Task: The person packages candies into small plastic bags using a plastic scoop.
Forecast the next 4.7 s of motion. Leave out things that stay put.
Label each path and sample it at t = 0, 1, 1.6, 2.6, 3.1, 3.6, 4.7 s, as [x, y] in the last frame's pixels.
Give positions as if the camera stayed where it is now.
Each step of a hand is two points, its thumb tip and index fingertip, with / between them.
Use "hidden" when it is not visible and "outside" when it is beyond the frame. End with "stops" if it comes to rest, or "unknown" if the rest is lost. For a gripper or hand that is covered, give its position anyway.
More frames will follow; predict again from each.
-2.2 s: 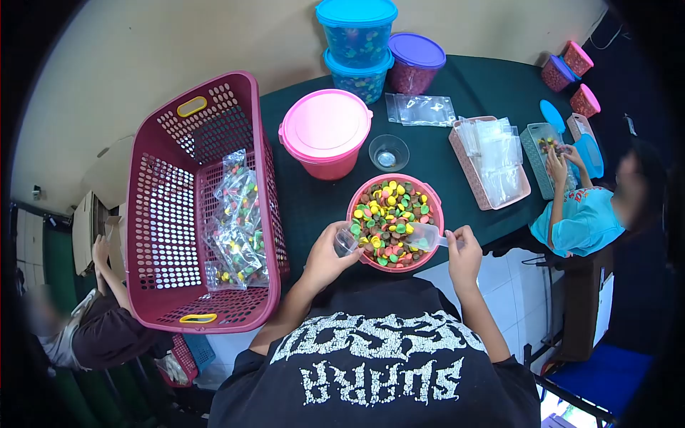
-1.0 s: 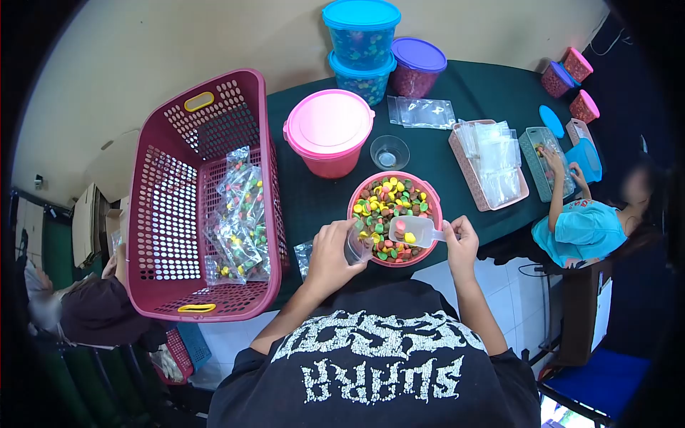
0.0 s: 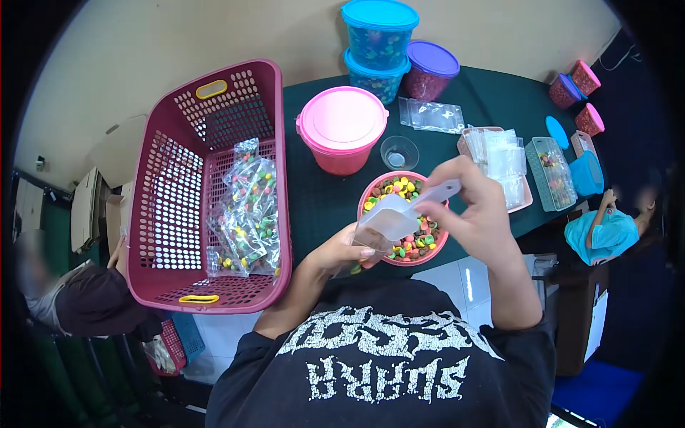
clear plastic scoop: [398, 215] [437, 202] [416, 215] [417, 223] [412, 223] [413, 223] [493, 207]
small clear zip bag: [362, 248] [355, 229] [354, 230] [349, 233] [349, 235] [351, 238] [441, 255]
left hand: [375, 255]/[395, 228] [371, 237]/[364, 213] [370, 237]/[364, 214] [383, 245]/[379, 201] [384, 248]/[383, 204] [386, 249]/[383, 204] [460, 238]/[466, 209]
right hand: [423, 205]/[432, 188] [460, 206]/[461, 206] [442, 228]/[444, 228] [456, 212]/[457, 215] [453, 214]/[456, 217] [455, 211]/[459, 214] [523, 197]/[529, 186]

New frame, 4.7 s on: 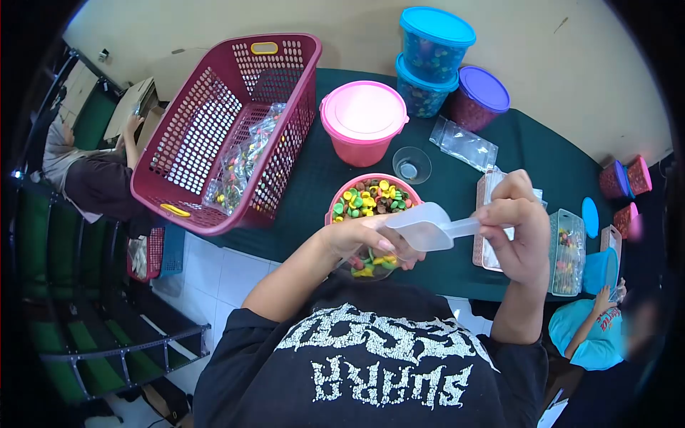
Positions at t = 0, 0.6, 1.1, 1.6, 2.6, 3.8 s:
clear plastic scoop: [426, 228] [443, 176] [422, 171] [415, 171] hidden [435, 173]
small clear zip bag: [369, 260] [334, 255] [321, 270] [304, 265] [293, 242] [407, 271]
round pink bucket lid: [364, 109] [364, 109] [364, 109] [364, 109] [361, 165] [385, 214]
left hand: [387, 249]/[426, 232] [325, 246]/[315, 203] [316, 255]/[299, 220] [299, 250]/[284, 218] [292, 226]/[280, 195] [413, 262]/[407, 217]
right hand: [471, 234]/[481, 223] [460, 187]/[462, 186] [433, 177]/[436, 175] [427, 165]/[436, 159] [400, 204]/[396, 200] [420, 261]/[418, 235]

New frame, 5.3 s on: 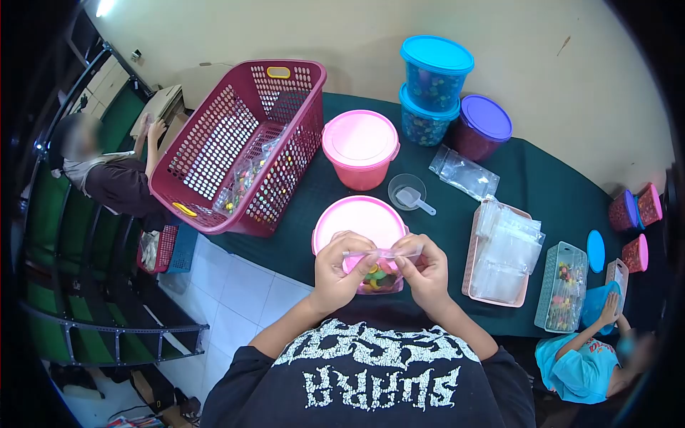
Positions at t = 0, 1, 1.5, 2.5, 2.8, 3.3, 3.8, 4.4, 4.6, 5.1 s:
small clear zip bag: [376, 273] [386, 262] [384, 272] [381, 269] [379, 267] [365, 265] [342, 247] [305, 175] [269, 179] [264, 176]
left hand: [375, 258]/[370, 255] [388, 259]/[385, 258] [381, 266]/[377, 266] [382, 273]/[379, 268] [382, 270]/[376, 268] [358, 262]/[352, 263] [274, 222]/[292, 225] [194, 192]/[204, 174] [196, 185]/[203, 174] [195, 184]/[198, 166]
right hand: [396, 261]/[395, 256] [392, 259]/[395, 252] [411, 249]/[412, 246] [382, 271]/[389, 264] [382, 270]/[389, 265] [380, 265]/[388, 261] [311, 291]/[317, 248] [232, 184]/[238, 181] [207, 170]/[210, 174] [204, 167]/[217, 160]

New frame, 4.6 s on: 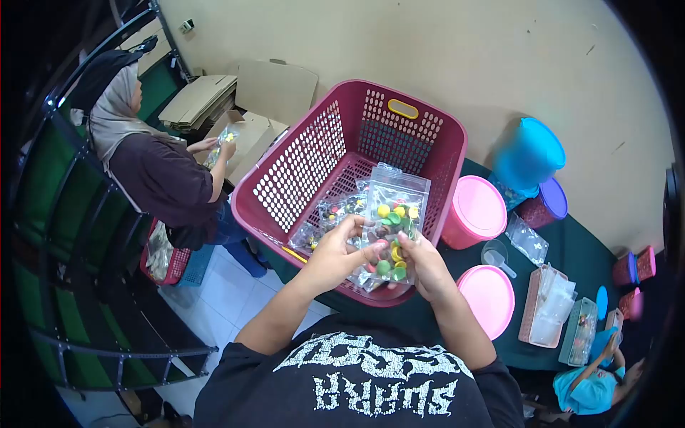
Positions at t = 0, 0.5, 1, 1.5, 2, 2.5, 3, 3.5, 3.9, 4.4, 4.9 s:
small clear zip bag: [392, 230] [379, 223] [365, 229] [365, 229] hidden hidden hidden hidden hidden hidden hidden
small clear zip bag: hidden hidden hidden hidden hidden hidden hidden [547, 327] [543, 327] [556, 331] [571, 336]
left hand: [376, 244]/[373, 227] [348, 233]/[347, 207] [332, 222]/[320, 183] [370, 261]/[379, 248] [504, 312]/[512, 307] [534, 334]/[538, 329] [534, 329]/[537, 325] [539, 335]/[537, 321] [540, 338]/[536, 330] [553, 330]/[543, 327] [579, 343]/[575, 306]
right hand: [405, 230]/[387, 230] [385, 220]/[378, 208] [429, 204]/[417, 203] [494, 257]/[468, 251] [541, 324]/[527, 324] [549, 355]/[541, 352] [551, 345]/[550, 345] [550, 342]/[561, 333] [544, 341]/[553, 331] [565, 342]/[568, 341] [557, 358]/[560, 352]

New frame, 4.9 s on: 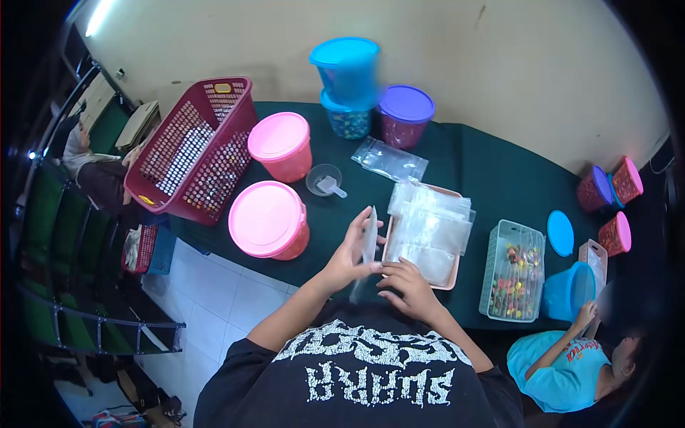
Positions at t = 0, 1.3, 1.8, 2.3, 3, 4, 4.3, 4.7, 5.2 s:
clear plastic scoop: [330, 186] [330, 186] [330, 186] [330, 186] hidden [328, 185] [329, 173] [263, 220] [267, 229]
small clear zip bag: [366, 253] [239, 252] [241, 241] [210, 198] [208, 196] [219, 202] [221, 204] [232, 208] [230, 209]
round pink bucket lid: [265, 218] [265, 218] [265, 218] [265, 218] [263, 171] [278, 135] stops
left hand: [381, 266]/[368, 207] [246, 259]/[236, 231] [251, 248]/[241, 221] [219, 202]/[211, 182] [212, 202]/[212, 183] [223, 210]/[224, 190] [226, 212]/[228, 191] [236, 214]/[240, 201] [234, 216]/[241, 203]
right hand: [382, 295]/[381, 285] [252, 250]/[259, 247] [256, 241]/[261, 229] [273, 254]/[270, 246] [254, 205]/[255, 199] [341, 189]/[353, 187] [336, 183]/[342, 188] [273, 221]/[284, 228] [271, 234]/[280, 247]

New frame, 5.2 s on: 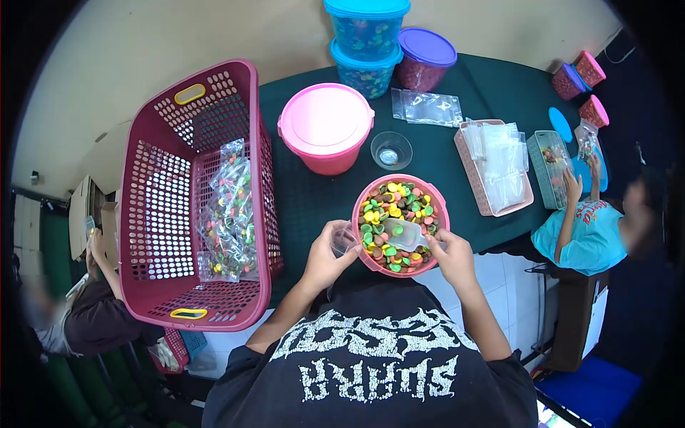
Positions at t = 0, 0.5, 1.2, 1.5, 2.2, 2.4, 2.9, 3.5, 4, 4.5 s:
clear plastic scoop: [408, 235] [399, 231] [411, 222] [404, 227] [398, 237] [397, 238] [366, 263] [404, 245] [393, 242] [392, 232]
small clear zip bag: [342, 242] [338, 239] [334, 235] [350, 243] [339, 246] [338, 247] [361, 257] [326, 238] [333, 236] [332, 242]
left hand: [360, 247]/[350, 226] [355, 241]/[344, 220] [347, 245]/[330, 214] [366, 254]/[349, 216] [371, 257]/[358, 215] [373, 257]/[361, 215] [382, 275]/[377, 225] [342, 248]/[322, 211] [344, 249]/[325, 215] [346, 252]/[328, 217]
right hand: [429, 237]/[436, 244] [418, 234]/[423, 241] [441, 216]/[451, 230] [434, 218]/[445, 229] [431, 225]/[443, 231] [434, 224]/[446, 225] [401, 252]/[420, 239] [429, 229]/[434, 230] [423, 237]/[427, 238] [428, 231]/[430, 231]

